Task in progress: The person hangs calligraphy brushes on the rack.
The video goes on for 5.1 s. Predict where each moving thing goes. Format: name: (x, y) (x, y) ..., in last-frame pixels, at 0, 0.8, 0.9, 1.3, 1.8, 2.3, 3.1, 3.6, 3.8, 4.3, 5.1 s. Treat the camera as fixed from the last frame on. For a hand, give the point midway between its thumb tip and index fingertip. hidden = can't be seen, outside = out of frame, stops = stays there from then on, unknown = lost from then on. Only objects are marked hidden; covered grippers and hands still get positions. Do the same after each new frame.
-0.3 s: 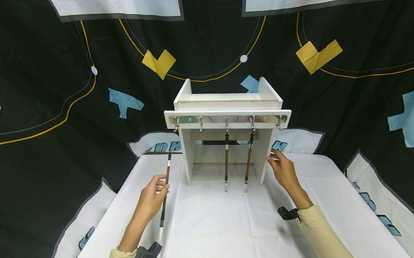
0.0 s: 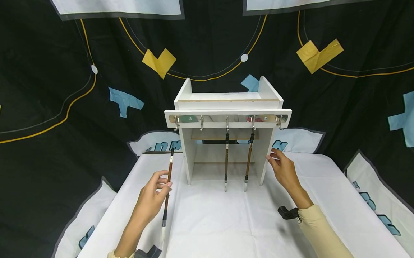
brown wooden calligraphy brush: (168, 188) (182, 179) (185, 176) (192, 169) (196, 168) (197, 166) (198, 163) (198, 159) (199, 159) (200, 157) (202, 156)
left hand: (166, 177) (180, 171) (182, 168) (189, 162) (193, 161) (194, 160) (194, 157) (195, 155) (195, 155) stops

